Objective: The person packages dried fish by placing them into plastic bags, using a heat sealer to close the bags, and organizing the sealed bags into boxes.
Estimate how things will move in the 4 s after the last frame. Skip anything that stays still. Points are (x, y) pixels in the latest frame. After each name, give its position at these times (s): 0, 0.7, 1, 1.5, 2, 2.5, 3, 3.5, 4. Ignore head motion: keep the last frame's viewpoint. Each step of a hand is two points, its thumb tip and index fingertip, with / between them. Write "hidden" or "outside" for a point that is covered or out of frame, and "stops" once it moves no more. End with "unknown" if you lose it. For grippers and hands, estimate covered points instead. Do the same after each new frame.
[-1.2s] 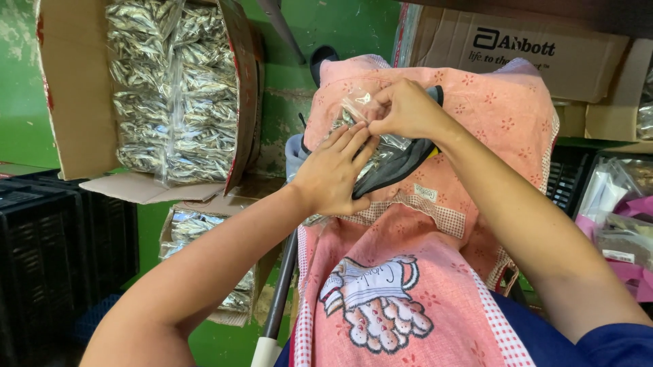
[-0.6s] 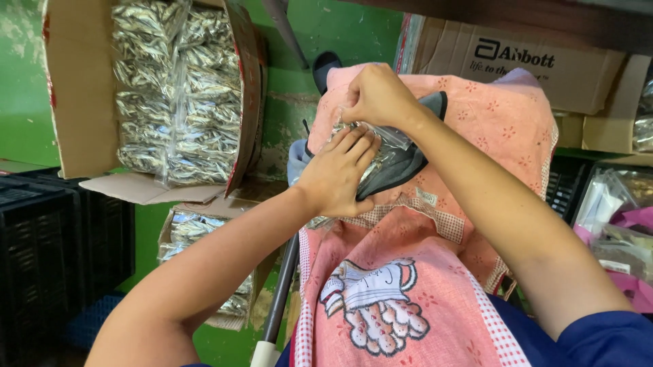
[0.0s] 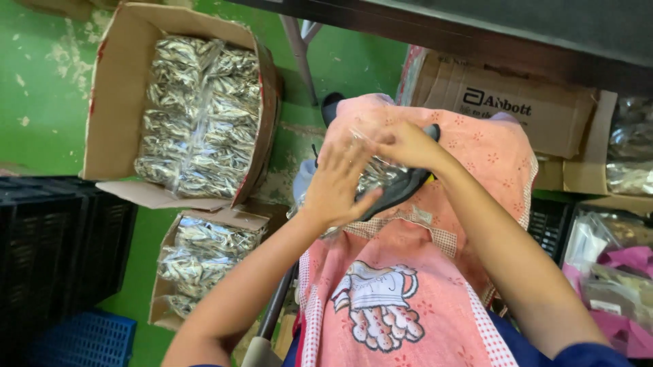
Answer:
clear plastic bag of dried fish: (359, 175) outside outside outside outside outside outside outside outside
left hand: (380, 189)/(371, 145) outside outside outside outside outside outside outside outside

